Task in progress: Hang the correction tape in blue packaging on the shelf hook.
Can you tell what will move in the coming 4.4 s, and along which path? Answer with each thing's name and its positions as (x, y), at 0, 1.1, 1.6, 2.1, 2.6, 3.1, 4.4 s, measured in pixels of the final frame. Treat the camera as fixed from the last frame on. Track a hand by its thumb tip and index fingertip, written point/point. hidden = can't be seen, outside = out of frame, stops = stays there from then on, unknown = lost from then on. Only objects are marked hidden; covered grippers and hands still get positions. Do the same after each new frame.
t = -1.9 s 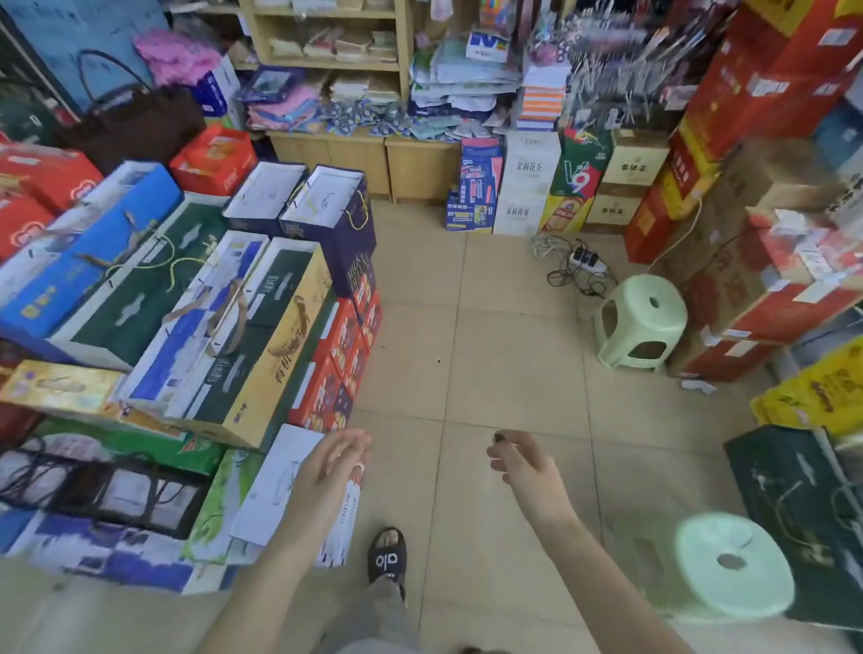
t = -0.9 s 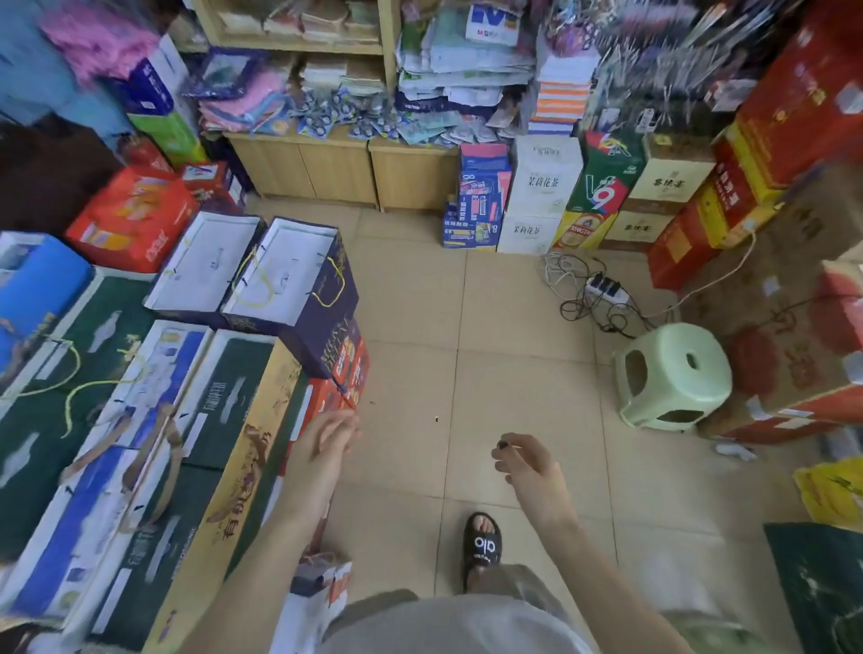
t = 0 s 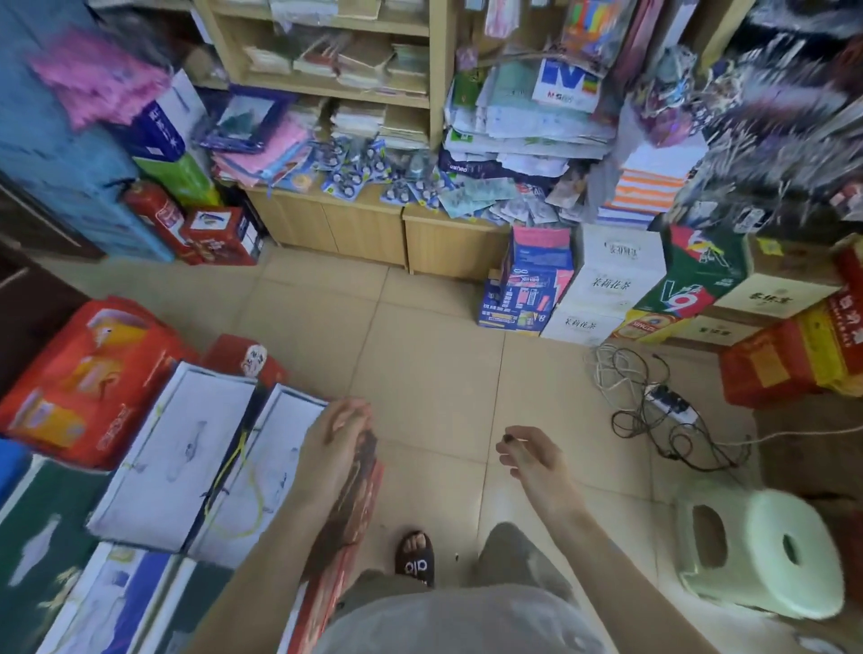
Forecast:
blue correction tape value pack: hidden (329, 149) (329, 149) (329, 149) (329, 149) (326, 154) (334, 183)
blue correction tape value pack: hidden hidden hidden (333, 135) (333, 135) (330, 135) (340, 166)
left hand: (368, 414)/(368, 410) (336, 177)/(341, 173) (310, 124)/(315, 126) (293, 100)/(296, 94) (311, 138)/(306, 148) (328, 151)/(323, 169) (327, 170)/(322, 195)
right hand: (505, 443)/(500, 436) (415, 146)/(417, 161) (378, 105)/(374, 106) (335, 71)/(336, 79) (333, 135)/(343, 137) (326, 142)/(342, 145) (338, 179)/(346, 182)

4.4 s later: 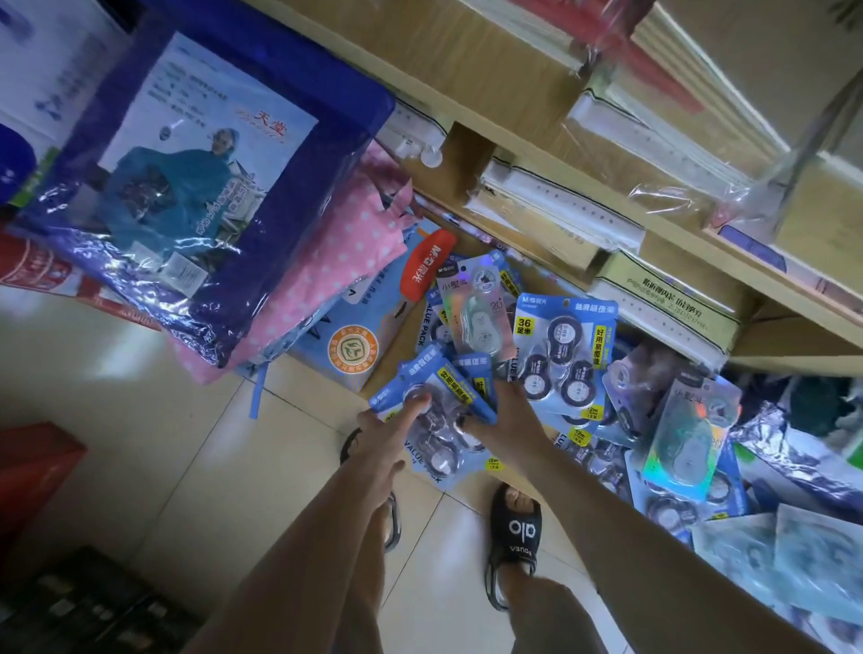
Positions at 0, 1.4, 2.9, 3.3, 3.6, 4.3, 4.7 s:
blue correction tape value pack: (438, 415) (566, 409) hidden hidden hidden hidden hidden
blue correction tape value pack: (469, 371) (573, 331) hidden hidden hidden hidden hidden
left hand: (429, 390)/(395, 409) (574, 397)/(523, 362) unknown
right hand: (452, 421)/(468, 396) (570, 397)/(593, 379) unknown

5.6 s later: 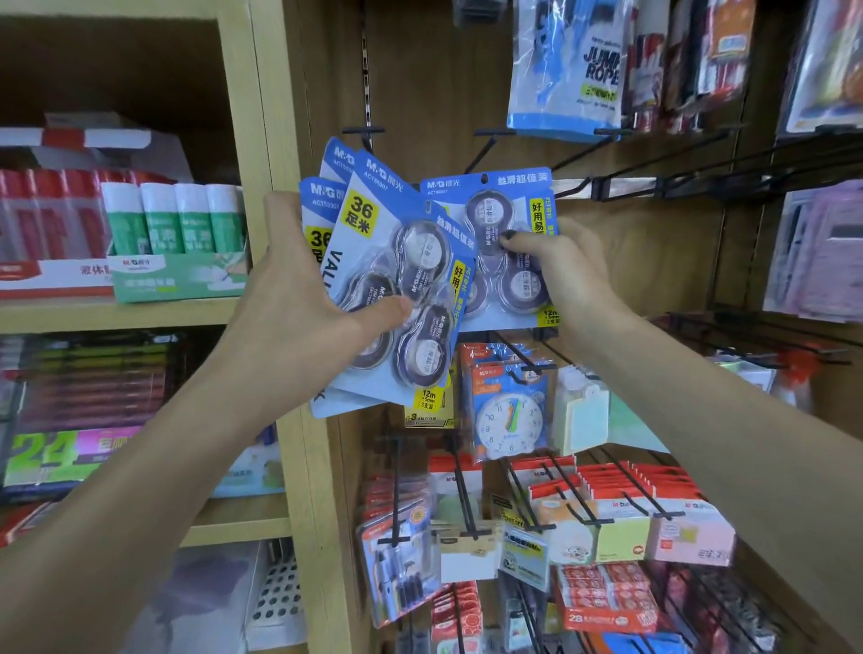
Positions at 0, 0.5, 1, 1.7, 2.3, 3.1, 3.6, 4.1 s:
blue correction tape value pack: (496, 249) (489, 248) (479, 227) (467, 209) stops
blue correction tape value pack: (398, 283) (412, 304) (414, 297) (473, 305) (496, 248) (465, 248) (463, 227) (463, 227)
blue correction tape value pack: (340, 159) (364, 199) (358, 211) (392, 246) (368, 241) (371, 228) (387, 234) (491, 305)
blue correction tape value pack: (317, 222) (347, 254) (342, 259) (385, 289) (411, 340) (398, 339) (424, 333) (403, 264)
left hand: (407, 302)/(341, 228) (422, 317)/(364, 254) (424, 307)/(369, 263) (440, 277)/(403, 280) (364, 278)/(360, 280) (363, 275)/(356, 278) (382, 273)/(378, 271) (427, 253)/(405, 276)
right hand: (502, 242)/(523, 230) (477, 249)/(481, 253) (475, 265)/(486, 285) (492, 301)/(489, 294) (515, 240)/(516, 228) (474, 249)/(474, 253) (511, 235)/(498, 266) (506, 293)/(497, 288)

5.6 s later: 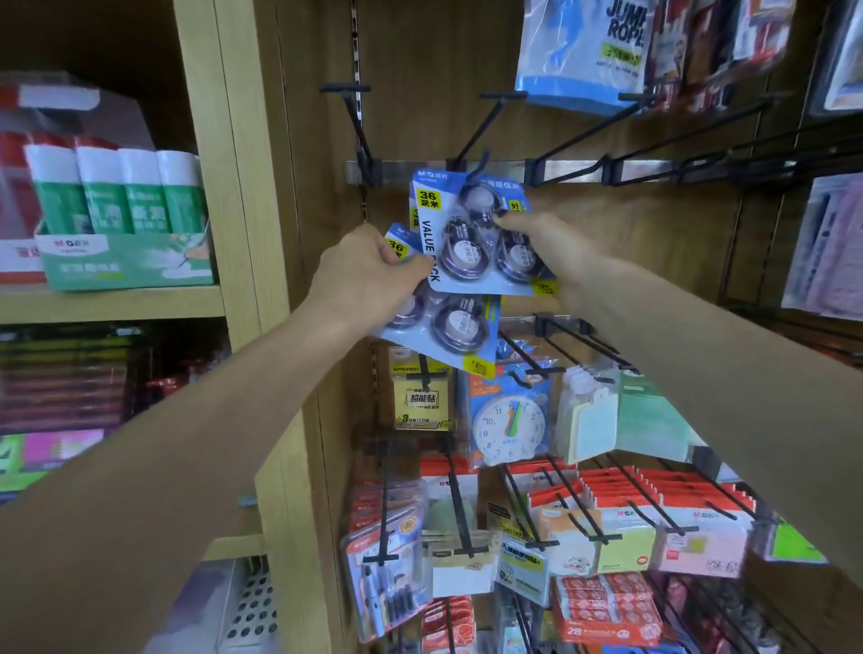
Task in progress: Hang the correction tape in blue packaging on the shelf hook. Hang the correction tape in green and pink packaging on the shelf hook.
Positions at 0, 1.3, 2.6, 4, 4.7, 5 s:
blue correction tape value pack: (445, 321) (463, 251) (483, 245) hidden hidden hidden
left hand: (429, 250)/(399, 264) (429, 206)/(400, 225) (458, 271)/(440, 243) outside outside outside
right hand: (487, 217)/(492, 230) (510, 219)/(483, 254) (478, 236)/(487, 235) outside outside outside

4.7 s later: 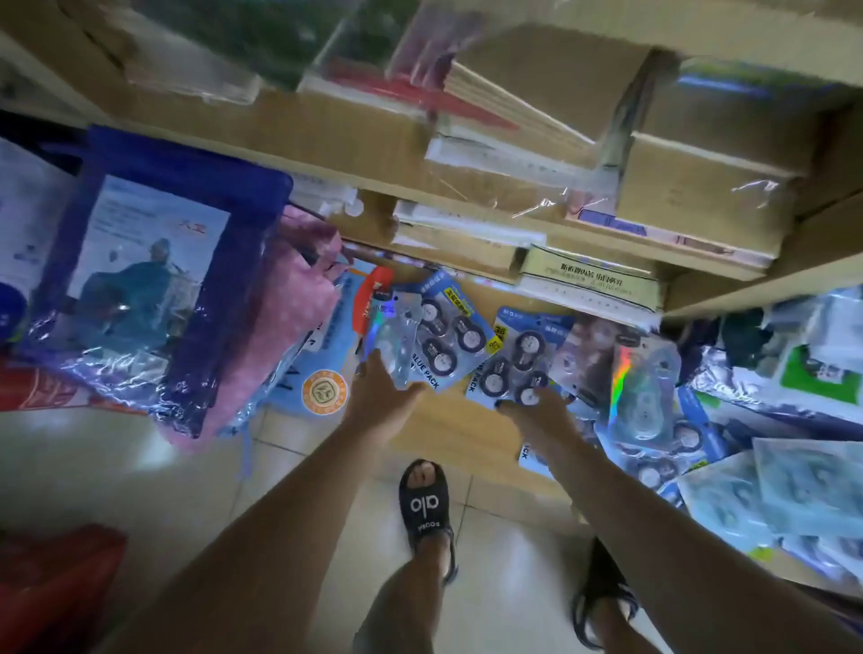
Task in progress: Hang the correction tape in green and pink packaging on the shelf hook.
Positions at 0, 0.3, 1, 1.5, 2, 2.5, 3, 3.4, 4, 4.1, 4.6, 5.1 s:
green and pink holographic correction tape pack: (391, 334) (393, 327) (509, 338) (593, 355) (577, 383) (594, 419) (691, 458) outside hidden hidden hidden hidden
green and pink holographic correction tape pack: (643, 391) (643, 391) (639, 382) (634, 380) (668, 411) (665, 432) (714, 463) outside hidden hidden hidden hidden
green and pink holographic correction tape pack: (588, 359) (588, 359) (588, 359) (601, 380) (613, 401) (624, 420) (797, 430) outside hidden hidden hidden hidden
left hand: (425, 383)/(383, 349) (412, 365)/(364, 339) (539, 371)/(517, 359) (628, 387)/(574, 360) (608, 414)/(579, 382) (634, 447)/(600, 417) (724, 500)/(711, 466) outside unknown
right hand: (486, 404)/(515, 399) (455, 391)/(473, 374) (636, 383)/(656, 382) (613, 396)/(664, 389) (649, 421)/(667, 433) (658, 433)/(650, 438) (708, 471)/(687, 463) outside unknown

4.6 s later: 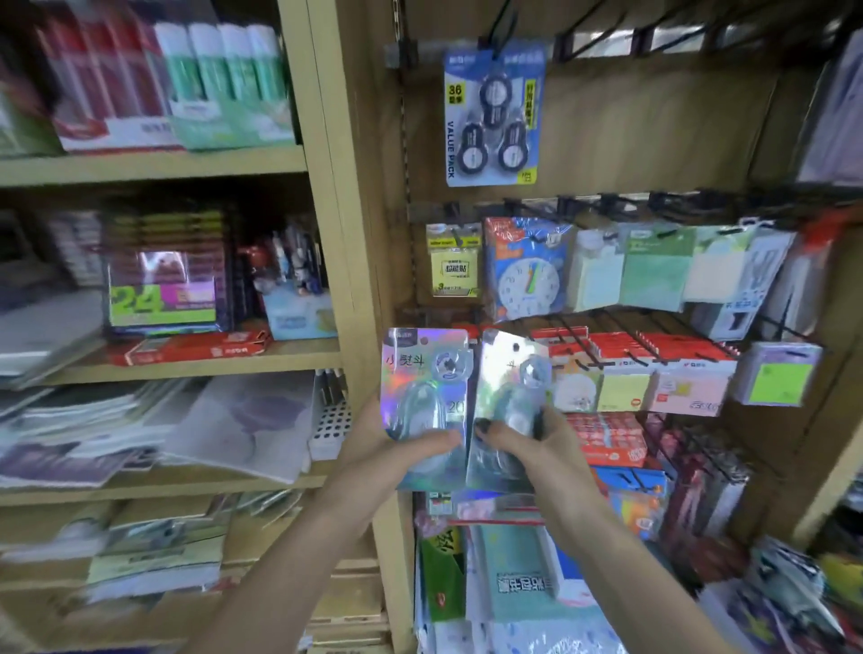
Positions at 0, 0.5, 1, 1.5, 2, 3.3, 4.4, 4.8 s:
green and pink holographic correction tape pack: (426, 405) (360, 287) (304, 176) (310, 139) (323, 117) (348, 131) (334, 133) (336, 113)
green and pink holographic correction tape pack: (510, 409) (486, 260) (412, 83) (400, 78) (409, 71) (408, 54) hidden hidden
green and pink holographic correction tape pack: (481, 382) (445, 277) (385, 135) (434, 199) (445, 193) (442, 201) (421, 97) (431, 109)
left hand: (466, 439)/(434, 382) (404, 326)/(371, 277) (353, 210)/(306, 158) (357, 178)/(308, 122) (365, 159)/(321, 101) (390, 163)/(349, 113) (377, 169)/(340, 113) (380, 153)/(342, 99)
right hand: (476, 432)/(494, 410) (459, 288)/(497, 260) (396, 100)/(437, 88) (381, 89)/(434, 85) (418, 66)/(448, 97) (409, 177)/(433, 187) (409, 83)/(415, 67) (400, 90)/(410, 96)

